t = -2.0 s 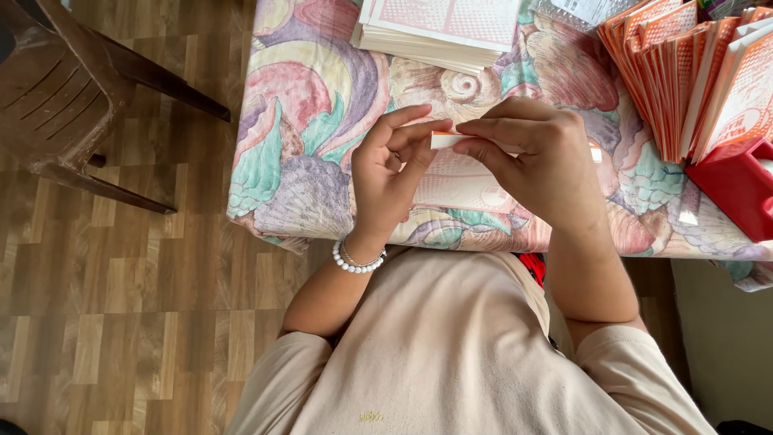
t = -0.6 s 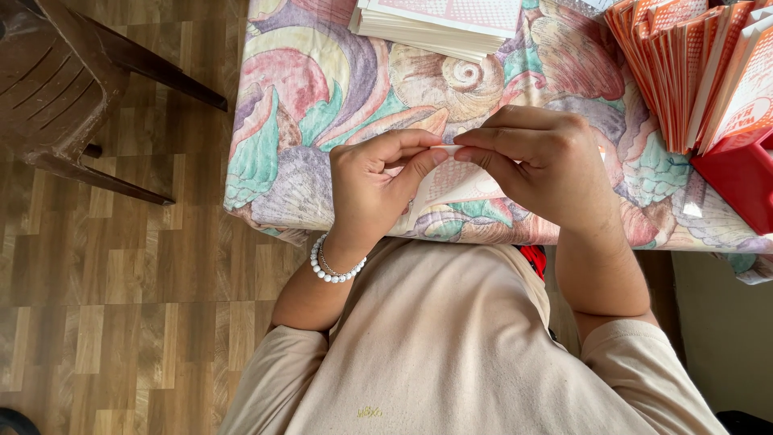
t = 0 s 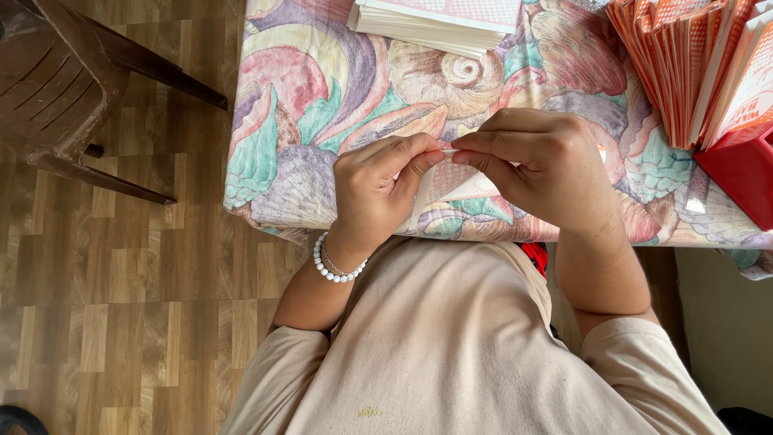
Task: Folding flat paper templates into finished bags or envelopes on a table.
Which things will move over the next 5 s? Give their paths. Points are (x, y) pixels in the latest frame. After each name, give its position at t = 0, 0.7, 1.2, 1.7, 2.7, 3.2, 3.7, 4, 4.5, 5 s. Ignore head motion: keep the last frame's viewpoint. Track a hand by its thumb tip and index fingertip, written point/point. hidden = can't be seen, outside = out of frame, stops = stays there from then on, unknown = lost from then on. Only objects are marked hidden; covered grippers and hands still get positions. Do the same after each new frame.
orange-printed white paper bag template: (459, 180) (467, 178) (485, 174) (492, 205) (503, 174) (504, 177) (503, 201) (485, 162) stops
left hand: (437, 149)/(435, 143) (455, 148)/(456, 136) (450, 159)/(455, 146) (459, 161)/(460, 145) (448, 187)/(457, 169) (441, 190)/(447, 176) (446, 110)/(447, 118) (437, 102)/(448, 89) (438, 107)/(451, 97) (439, 104)/(457, 93)
right hand: (460, 151)/(456, 146) (467, 145)/(464, 141) (504, 160)/(504, 144) (496, 143)/(499, 145) (499, 184)/(515, 162) (524, 175)/(535, 169) (513, 113)/(517, 101) (485, 100)/(487, 94) (492, 93)/(491, 98) (498, 89)/(490, 93)

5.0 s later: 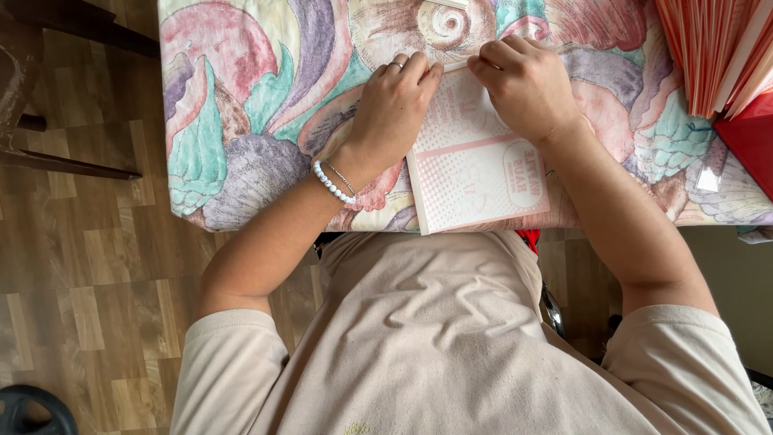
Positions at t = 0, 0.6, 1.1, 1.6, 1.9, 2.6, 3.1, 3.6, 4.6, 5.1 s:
orange-printed white paper bag template: (476, 145) (475, 143) (476, 144) (476, 143) (477, 143) (482, 141) (484, 141) (481, 140) (484, 146) (515, 135)
left hand: (416, 81)/(438, 66) (419, 87)/(437, 72) (428, 90)/(448, 70) (421, 88)/(436, 89) (437, 90)/(453, 70) (436, 92)/(463, 66) (439, 95)/(463, 63) (434, 95)/(464, 59) (465, 80)/(465, 81) (409, 142)/(413, 111)
right hand: (487, 58)/(478, 64) (490, 60)/(493, 81) (484, 57)/(494, 78) (486, 61)/(495, 82) (530, 57)/(520, 70) (530, 63)/(524, 81) (528, 62)/(514, 65) (552, 55)/(523, 52) (515, 129)/(549, 68) (558, 114)/(584, 103)

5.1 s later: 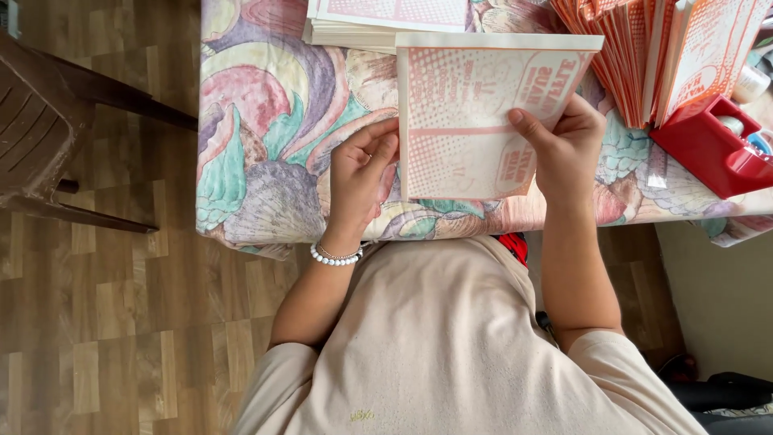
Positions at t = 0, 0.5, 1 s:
orange-printed white paper bag template: (477, 127) (470, 128) (464, 159)
left hand: (395, 137)/(397, 116) (397, 136)/(396, 125) (380, 131)/(381, 127)
right hand: (508, 109)/(526, 100) (507, 112)/(527, 95) (535, 134)/(538, 124)

